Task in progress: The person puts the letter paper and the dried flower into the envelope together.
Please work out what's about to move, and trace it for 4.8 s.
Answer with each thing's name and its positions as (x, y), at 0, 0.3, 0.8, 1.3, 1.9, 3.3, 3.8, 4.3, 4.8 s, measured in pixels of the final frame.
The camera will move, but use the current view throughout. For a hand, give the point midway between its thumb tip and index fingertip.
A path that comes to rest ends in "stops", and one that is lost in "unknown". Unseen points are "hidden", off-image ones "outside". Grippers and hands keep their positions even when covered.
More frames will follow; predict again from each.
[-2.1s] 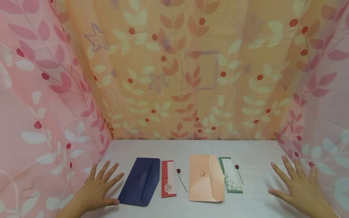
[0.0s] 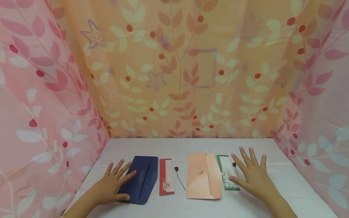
left hand: (131, 186) (133, 185) (138, 183) stops
right hand: (231, 168) (226, 167) (215, 168) (200, 171) (180, 175) (152, 180) (150, 182) stops

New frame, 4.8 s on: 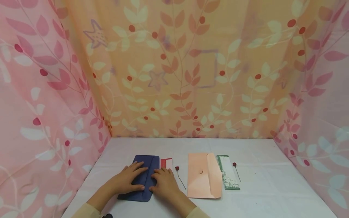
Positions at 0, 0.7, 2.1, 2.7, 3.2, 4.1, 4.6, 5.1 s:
right hand: (149, 183) (149, 184) (149, 184) (152, 180) (164, 176) (170, 186) stops

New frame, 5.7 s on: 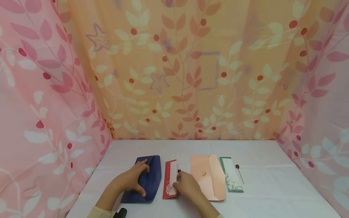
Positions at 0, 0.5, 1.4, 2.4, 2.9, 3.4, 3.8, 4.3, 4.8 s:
red-bordered letter paper: (170, 179) (170, 175) (163, 170) (156, 176) (154, 176) (153, 176) (152, 176) stops
right hand: (175, 184) (174, 180) (165, 175) (159, 176) (157, 177) (156, 177) (154, 177) (152, 176) (150, 176)

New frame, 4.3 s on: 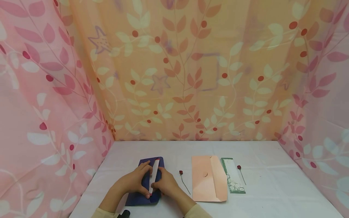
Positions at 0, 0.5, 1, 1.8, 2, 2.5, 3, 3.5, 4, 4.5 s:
right hand: (154, 178) (152, 177) (151, 179) (151, 185) (154, 185) (162, 177) (173, 171) (179, 173) (180, 176) (180, 177)

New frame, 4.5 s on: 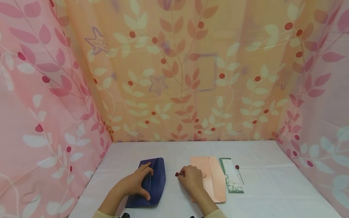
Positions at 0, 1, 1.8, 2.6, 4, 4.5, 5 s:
dried red rose with a curved stem: (179, 176) (178, 173) (177, 179) (169, 173) (158, 170) (153, 173) hidden
right hand: (179, 177) (177, 174) (174, 174) (169, 171) (155, 174) (151, 177) (148, 176)

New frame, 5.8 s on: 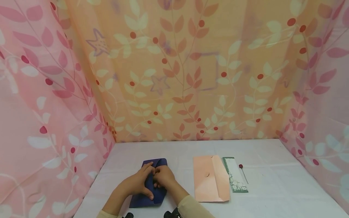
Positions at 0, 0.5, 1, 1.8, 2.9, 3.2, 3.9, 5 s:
left hand: (153, 187) (153, 187) (154, 186) (156, 187) (159, 185) (160, 183) (178, 186) (208, 186)
right hand: (152, 179) (152, 179) (153, 180) (162, 180) (183, 179) (190, 179) (205, 178) (222, 182)

